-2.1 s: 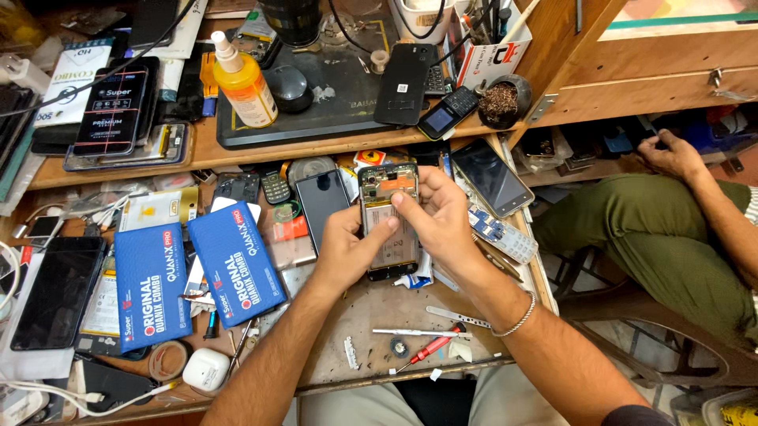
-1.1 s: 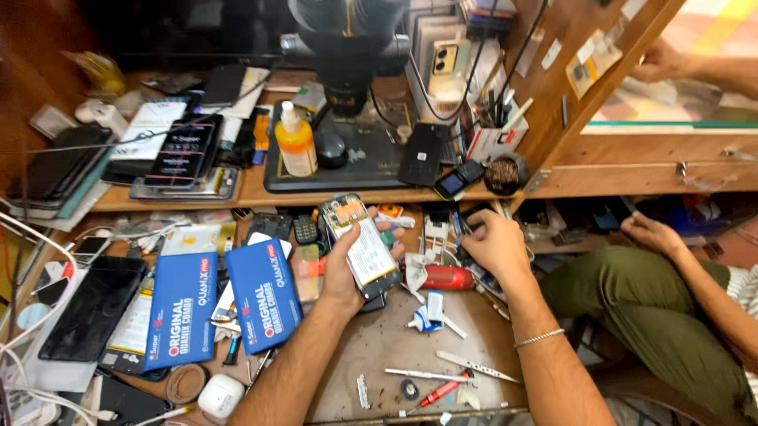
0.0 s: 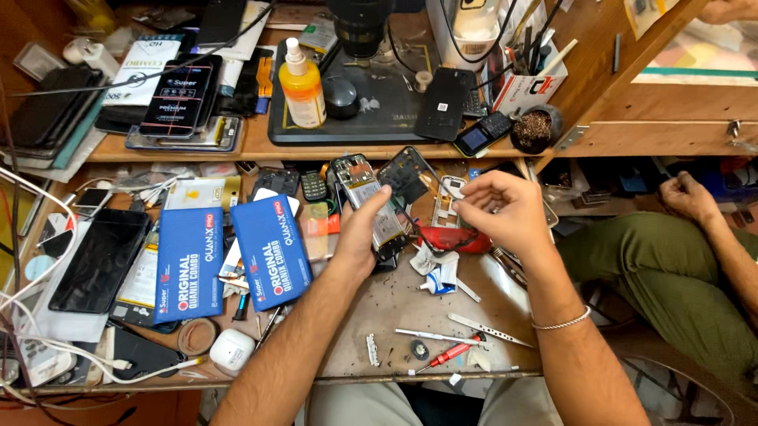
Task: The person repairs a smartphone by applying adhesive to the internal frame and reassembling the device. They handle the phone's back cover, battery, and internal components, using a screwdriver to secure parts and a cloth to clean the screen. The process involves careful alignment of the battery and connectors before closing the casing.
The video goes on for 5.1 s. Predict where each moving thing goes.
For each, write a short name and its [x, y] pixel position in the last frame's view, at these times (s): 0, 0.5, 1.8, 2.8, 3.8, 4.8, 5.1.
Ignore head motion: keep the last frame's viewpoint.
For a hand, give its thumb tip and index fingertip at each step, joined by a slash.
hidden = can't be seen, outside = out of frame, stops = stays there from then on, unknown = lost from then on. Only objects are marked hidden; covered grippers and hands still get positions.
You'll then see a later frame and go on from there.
opened smartphone with exposed battery: [372, 207] [370, 214] [397, 230] [395, 227] [392, 224] [376, 214] [361, 208]
black plastic phone inner frame: [429, 201] [402, 216] [413, 206] [403, 215] [398, 215] [376, 212] [361, 207]
left hand: [386, 190]/[386, 179] [377, 192]/[373, 174] [364, 200]/[409, 196] [365, 200]/[419, 194] [368, 203]/[419, 195] [357, 189]/[392, 178] [347, 189]/[378, 172]
right hand: [457, 204]/[464, 192] [402, 253]/[412, 214] [409, 231]/[403, 205] [402, 241]/[394, 212] [403, 243]/[398, 214] [410, 214]/[405, 204] [394, 263]/[389, 240]

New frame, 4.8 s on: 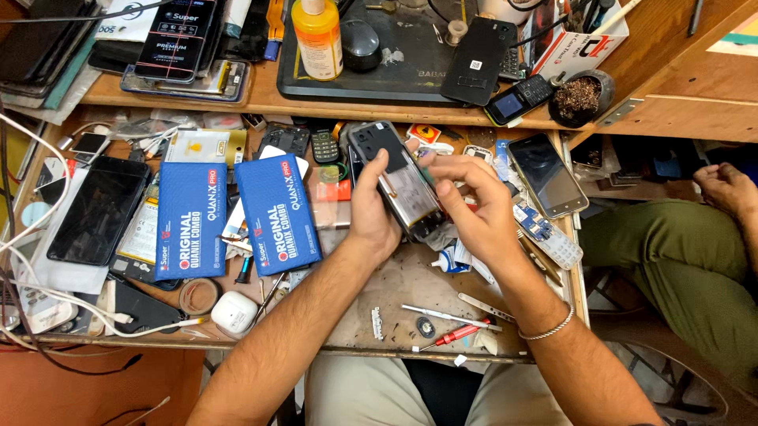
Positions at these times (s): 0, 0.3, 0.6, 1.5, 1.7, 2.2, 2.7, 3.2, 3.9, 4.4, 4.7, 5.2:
opened smartphone with exposed battery: [398, 181] [381, 174] [387, 176] [378, 170] [375, 170] [373, 170] [374, 170] [373, 174] [384, 168] [438, 209] [450, 208] [457, 220]
black plastic phone inner frame: [398, 179] [381, 173] [387, 174] [378, 168] [376, 169] [375, 168] [375, 169] [373, 173] [384, 168] [438, 208] [450, 207] [457, 219]
left hand: [378, 151]/[417, 141] [366, 150]/[401, 133] [372, 151]/[405, 136] [372, 146]/[370, 130] [374, 149]/[342, 128] [376, 149]/[338, 126] [373, 150]/[336, 128] [363, 149]/[333, 131] [358, 140]/[394, 118] [410, 171]/[450, 180] [424, 177]/[443, 183] [433, 179]/[446, 186]
right hand: [438, 185]/[433, 173] [415, 238]/[413, 212] [412, 251]/[417, 201] [412, 245]/[420, 211] [418, 223]/[423, 209] [427, 216]/[425, 214] [418, 230]/[422, 215] [421, 223]/[421, 218] [520, 162]/[505, 189] [467, 174]/[464, 154] [469, 179]/[474, 162] [479, 173]/[483, 166]

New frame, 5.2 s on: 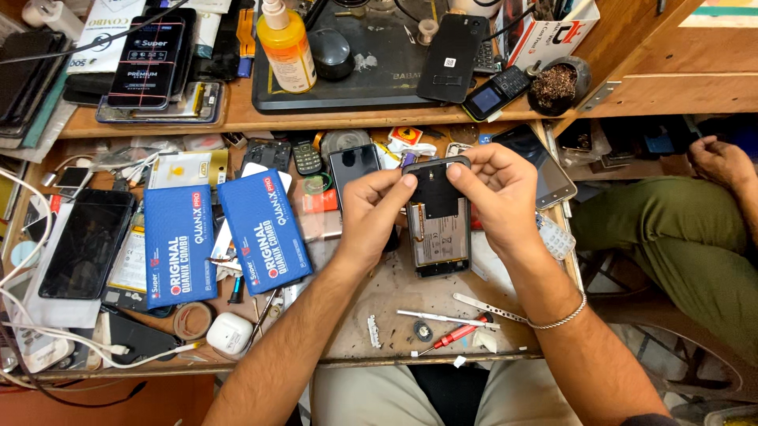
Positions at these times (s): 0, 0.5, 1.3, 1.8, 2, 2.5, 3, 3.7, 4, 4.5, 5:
opened smartphone with exposed battery: [437, 218] [445, 226] [432, 210] [434, 202] [429, 204] [420, 206] [415, 192] [460, 191] [429, 205] [427, 214] [440, 214]
black plastic phone inner frame: [437, 217] [445, 225] [432, 209] [434, 201] [429, 203] [420, 205] [415, 191] hidden hidden hidden hidden
left hand: [409, 179]/[423, 185] [415, 183]/[428, 179] [398, 167]/[408, 163] [406, 177]/[414, 183] [412, 184]/[414, 175] [405, 178]/[408, 170] [393, 166]/[397, 161] [399, 169]/[404, 154] [424, 194]/[419, 151] [420, 199]/[414, 170] [431, 207]/[424, 182]
right hand: [454, 169]/[458, 162] [461, 167]/[458, 174] [454, 170]/[448, 172] [456, 166]/[449, 175] [449, 169]/[443, 174] [449, 171]/[433, 175] [448, 169]/[431, 162] [494, 178]/[484, 165] [454, 198]/[464, 151] [444, 194]/[445, 167] [470, 195]/[481, 183]

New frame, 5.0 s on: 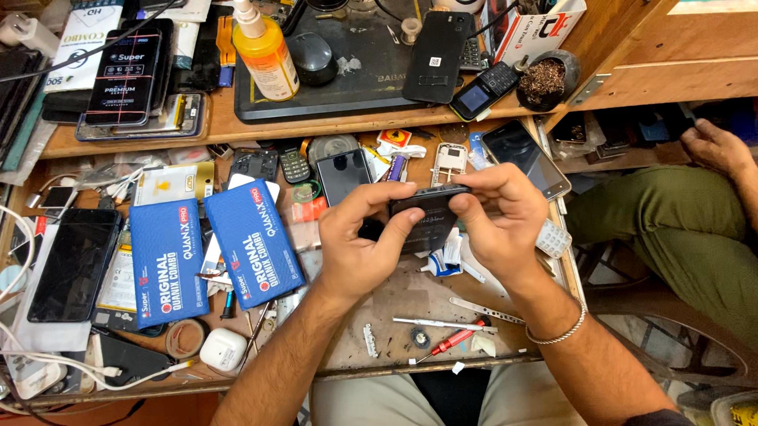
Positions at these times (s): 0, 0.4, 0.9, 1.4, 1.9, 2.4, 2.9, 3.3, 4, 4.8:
opened smartphone with exposed battery: [426, 218] [423, 217] [419, 216] [439, 203] [417, 190] [422, 207] [422, 211] [425, 208] [428, 206] [435, 198]
black plastic phone inner frame: hidden hidden hidden hidden hidden [421, 200] [422, 207] [425, 205] [428, 203] [435, 194]
left hand: [417, 212]/[408, 187] [419, 217]/[417, 195] [421, 216]/[415, 180] [421, 211]/[420, 189] [395, 189]/[369, 155] [405, 205]/[400, 192] [409, 215]/[408, 200] [408, 214]/[405, 200] [402, 213]/[408, 194] [400, 211]/[402, 194]
right hand: [456, 197]/[467, 184] [435, 213]/[443, 193] [430, 214]/[435, 187] [439, 208]/[449, 168] [460, 179]/[480, 156] [443, 205]/[447, 184] [439, 211]/[445, 186] [448, 212]/[465, 174] [457, 209]/[486, 147] [478, 186]/[501, 173]

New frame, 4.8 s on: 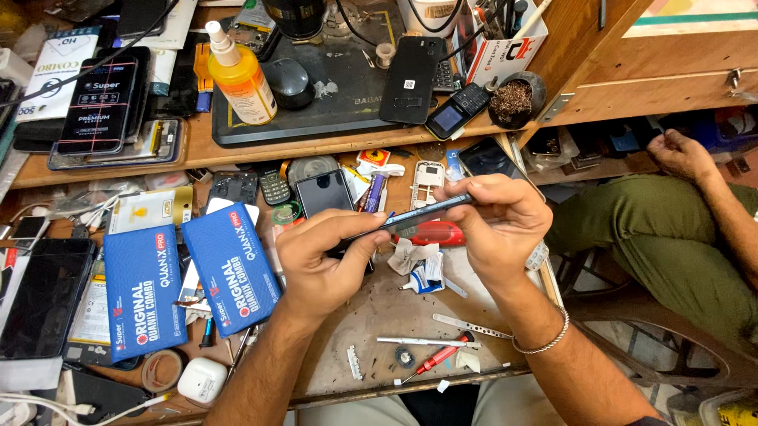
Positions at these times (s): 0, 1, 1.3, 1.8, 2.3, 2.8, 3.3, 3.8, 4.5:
opened smartphone with exposed battery: [412, 218] [405, 201] [406, 204] [386, 193] [405, 222] [417, 203] [409, 207] [398, 236] [348, 199]
black plastic phone inner frame: [412, 214] [404, 192] [405, 197] hidden hidden hidden hidden [398, 235] [348, 198]
left hand: [379, 232]/[379, 215] [370, 212]/[357, 183] [370, 213]/[367, 196] [360, 194]/[361, 176] [397, 233]/[405, 209] [400, 228]/[389, 185] [384, 220]/[381, 201] [368, 207]/[384, 211] [370, 199]/[363, 176]
right hand: [453, 205]/[473, 191] [470, 186]/[475, 170] [450, 212]/[472, 160] [422, 202]/[430, 176] [418, 228]/[425, 203] [445, 198]/[474, 169] [437, 204]/[467, 145] [430, 220]/[449, 211] [403, 220]/[404, 201]

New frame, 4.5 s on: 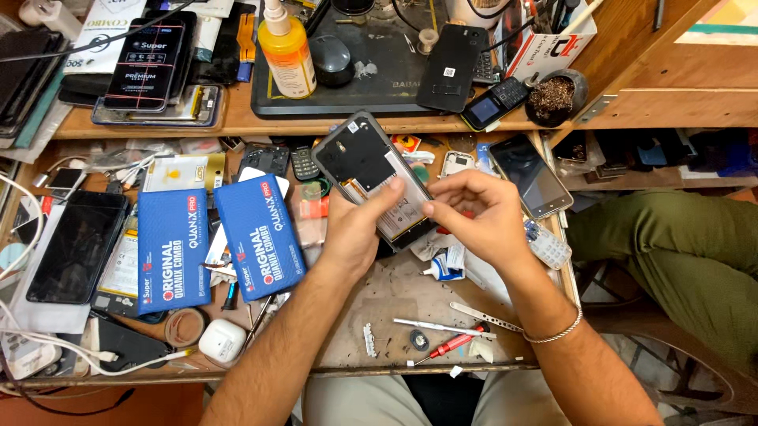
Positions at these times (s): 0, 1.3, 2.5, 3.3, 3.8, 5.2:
opened smartphone with exposed battery: [377, 182] [384, 192] [397, 203] [408, 207] [414, 209] [379, 192]
black plastic phone inner frame: [377, 181] [385, 190] [397, 200] [408, 204] [415, 207] [379, 190]
left hand: [400, 183]/[395, 160] [414, 196]/[405, 174] [420, 206]/[418, 204] [426, 213]/[426, 203] [436, 218]/[428, 198] [395, 189]/[392, 175]
right hand: [429, 209]/[432, 190] [425, 215]/[434, 205] [424, 224]/[433, 215] [430, 220]/[426, 215] [435, 203]/[434, 206] [421, 198]/[423, 196]

